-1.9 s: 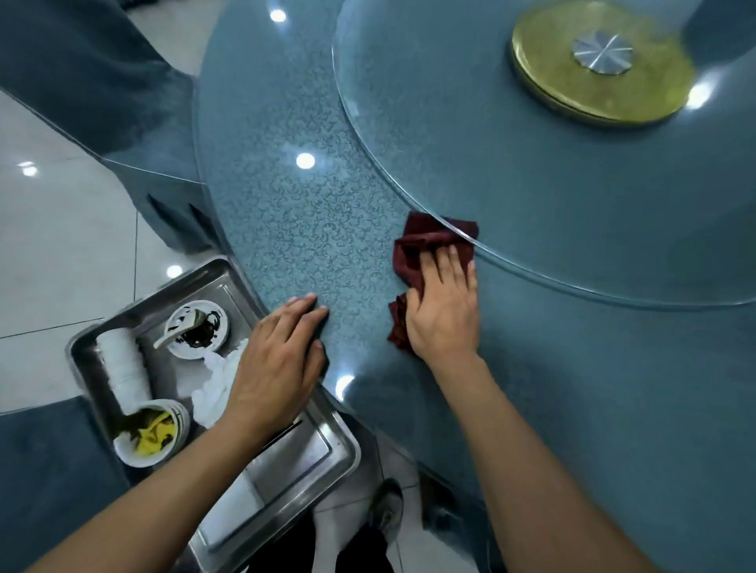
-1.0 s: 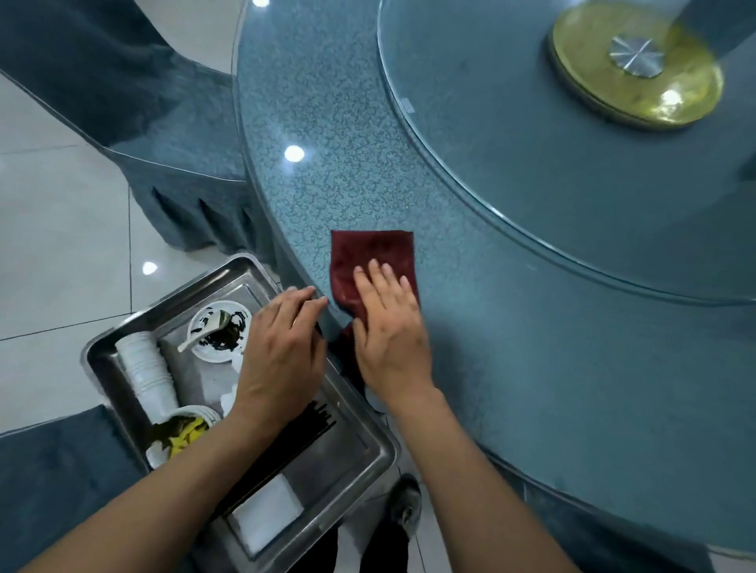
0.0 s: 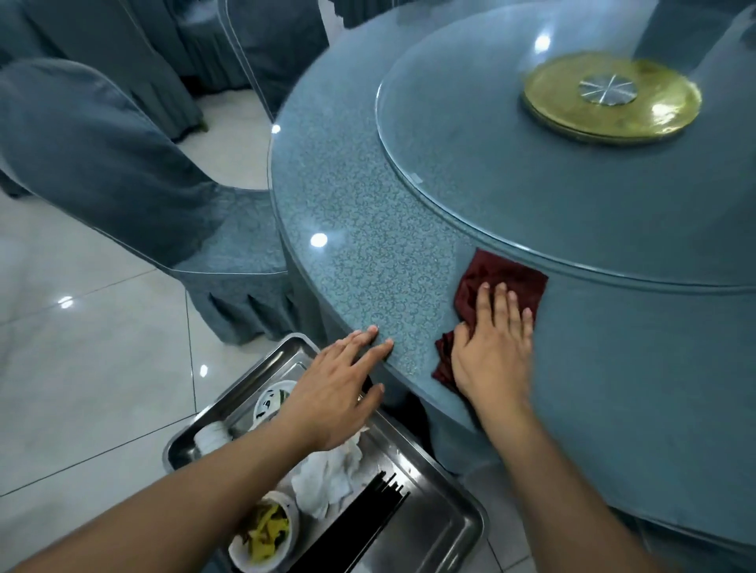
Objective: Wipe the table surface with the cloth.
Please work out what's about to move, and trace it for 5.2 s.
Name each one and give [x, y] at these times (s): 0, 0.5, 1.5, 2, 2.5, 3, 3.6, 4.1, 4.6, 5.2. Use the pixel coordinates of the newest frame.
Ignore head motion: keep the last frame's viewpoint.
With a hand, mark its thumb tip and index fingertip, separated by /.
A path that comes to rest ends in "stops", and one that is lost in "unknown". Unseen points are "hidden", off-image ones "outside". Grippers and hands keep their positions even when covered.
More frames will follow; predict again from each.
dark red cloth: [494, 310] [442, 307] [454, 297] [396, 220] [394, 259] [354, 230] [370, 259] [320, 126] [378, 159] [324, 132]
left hand: [383, 383]/[391, 338] [314, 312]/[326, 268] [278, 282]/[306, 269] [304, 163]/[315, 156] [304, 162]/[317, 152] [306, 165]/[319, 157] [303, 121]/[324, 111] [305, 118]/[325, 114] [305, 99]/[324, 103] [317, 80]/[335, 79]
right hand: [465, 326]/[490, 291] [419, 317]/[448, 285] [432, 303]/[464, 275] [373, 212]/[413, 209] [369, 259]/[411, 252] [331, 228]/[370, 224] [351, 245]/[390, 266] [301, 124]/[333, 120] [367, 150]/[393, 159] [313, 126]/[342, 130]

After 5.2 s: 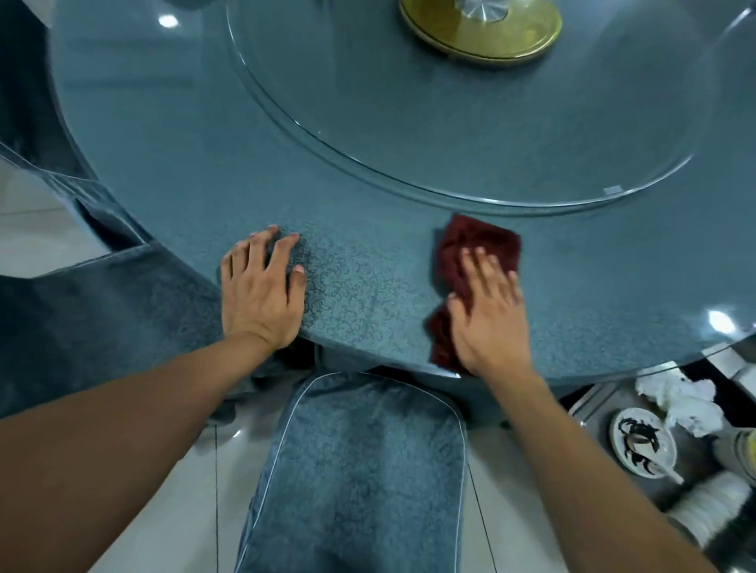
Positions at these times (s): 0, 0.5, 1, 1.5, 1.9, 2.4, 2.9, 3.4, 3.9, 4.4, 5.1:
dark red cloth: [475, 281] [356, 284] [515, 300] [280, 245] [415, 236] [266, 165] [265, 184] [228, 157] [328, 253] [163, 149] [77, 40]
left hand: [297, 270]/[290, 242] [294, 266]/[289, 240] [298, 272]/[291, 246] [199, 181]/[209, 161] [195, 172]/[204, 150] [190, 167]/[204, 149] [182, 165]/[203, 157] [131, 114]/[158, 105] [130, 113]/[159, 103] [127, 115]/[159, 108] [87, 2]/outside
right hand: [455, 296]/[470, 255] [331, 305]/[348, 256] [483, 304]/[523, 279] [258, 263]/[286, 220] [380, 236]/[430, 224] [279, 180]/[293, 152] [240, 202]/[267, 180] [199, 143]/[255, 139] [305, 241]/[358, 235] [135, 152]/[177, 126] [50, 43]/[93, 22]

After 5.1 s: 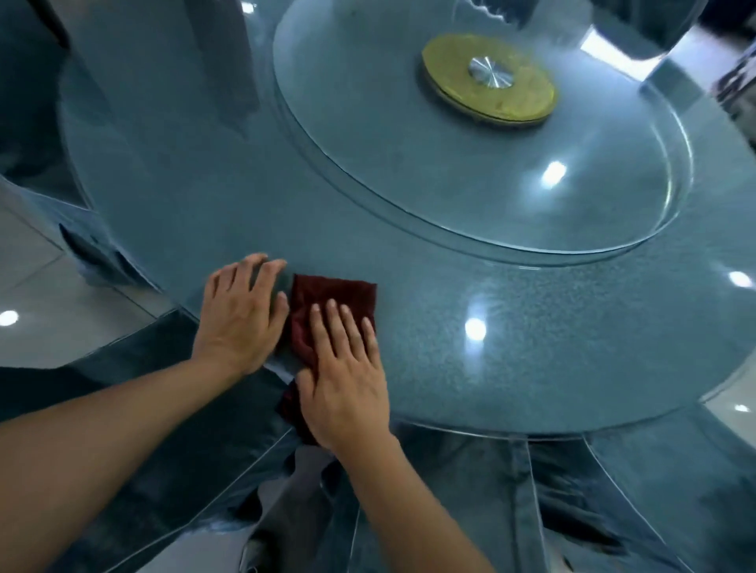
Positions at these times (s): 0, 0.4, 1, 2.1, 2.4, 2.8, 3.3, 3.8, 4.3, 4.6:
dark red cloth: [331, 338] [533, 321] [465, 302] [437, 311] [302, 266] [313, 271] [208, 114] [274, 198] [209, 58] [292, 63]
left hand: [279, 294]/[274, 268] [270, 271]/[266, 249] [264, 274]/[267, 253] [194, 196]/[211, 180] [191, 191]/[211, 180] [163, 170]/[186, 169] [127, 92]/[152, 87] [125, 89]/[151, 88] [133, 60]/[153, 74] [147, 59]/[171, 62]
right hand: [308, 366]/[321, 308] [511, 318]/[544, 298] [444, 314]/[465, 282] [411, 303]/[458, 294] [269, 264]/[321, 249] [285, 264]/[335, 258] [181, 109]/[224, 101] [257, 194]/[293, 190] [208, 51]/[237, 49] [275, 61]/[304, 59]

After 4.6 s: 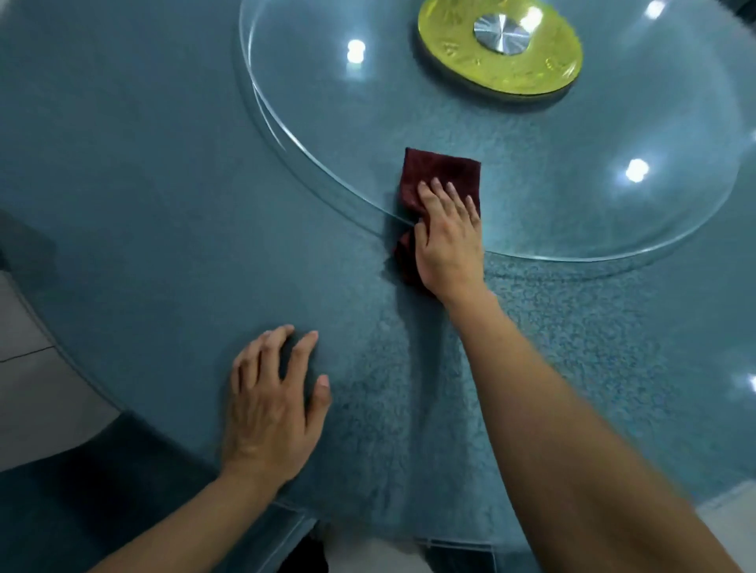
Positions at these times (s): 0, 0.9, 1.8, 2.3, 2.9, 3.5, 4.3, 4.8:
dark red cloth: [437, 207] [480, 302] [542, 408] [189, 410] [188, 260] [287, 242] [156, 216] [199, 301]
left hand: [316, 373]/[303, 341] [314, 374]/[303, 342] [295, 390]/[294, 354] [131, 321]/[140, 288] [98, 252]/[121, 228] [101, 248]/[125, 227] [82, 209]/[104, 199] [48, 150]/[82, 134]
right hand: [426, 222]/[427, 189] [460, 308]/[485, 271] [525, 428]/[542, 377] [169, 454]/[189, 381] [158, 276]/[203, 231] [256, 251]/[302, 220] [121, 229]/[167, 192] [162, 291]/[232, 286]

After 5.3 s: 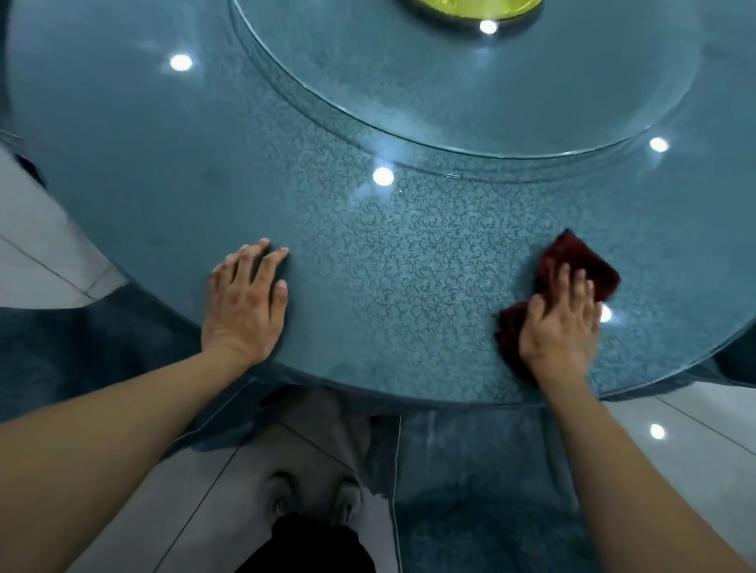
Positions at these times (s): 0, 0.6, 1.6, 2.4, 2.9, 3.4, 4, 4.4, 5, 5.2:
dark red cloth: [563, 293] [361, 210] [390, 276] [320, 282] [241, 198] [170, 78] [156, 118] [256, 212] [118, 141] [142, 128]
left hand: [280, 281]/[278, 257] [273, 280]/[276, 259] [164, 197]/[177, 172] [163, 198]/[183, 178] [98, 91]/[118, 76] [98, 86]/[117, 69] [94, 79]/[118, 68] [95, 81]/[119, 72] [50, 16]/[67, 6] [35, 2]/outside
right hand: [537, 299]/[567, 272] [346, 225]/[362, 187] [357, 275]/[404, 259] [286, 279]/[339, 266] [215, 197]/[261, 181] [141, 82]/[178, 65] [132, 120]/[176, 99] [230, 207]/[281, 201] [96, 134]/[146, 132] [132, 113]/[168, 121]

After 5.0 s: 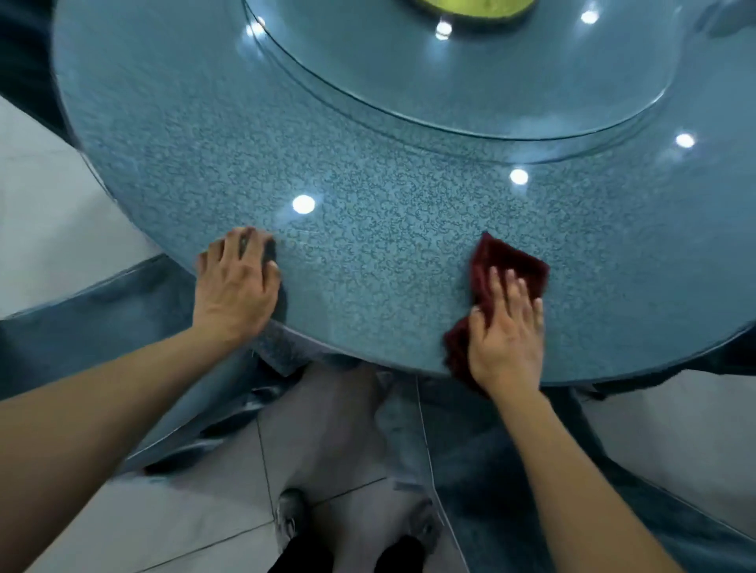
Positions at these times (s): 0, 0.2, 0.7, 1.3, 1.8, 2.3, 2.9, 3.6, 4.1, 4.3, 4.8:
dark red cloth: [501, 298] [493, 273] [488, 207] [317, 158] [246, 192] [444, 257] [304, 189] [249, 199] [109, 103] [256, 163] [162, 78]
left hand: [268, 264]/[263, 241] [250, 263]/[245, 239] [219, 192]/[210, 167] [196, 161]/[191, 136] [195, 161]/[193, 140] [167, 202]/[178, 174] [113, 170]/[125, 148] [66, 101]/[101, 85] [59, 98]/[93, 83] [61, 88]/[91, 84] [100, 9]/[121, 2]
right hand: [477, 311]/[497, 273] [465, 270]/[506, 249] [463, 212]/[493, 186] [297, 171]/[314, 137] [221, 206]/[251, 170] [414, 254]/[460, 243] [277, 189]/[317, 172] [228, 191]/[269, 185] [83, 100]/[133, 86] [232, 151]/[281, 150] [138, 70]/[186, 66]

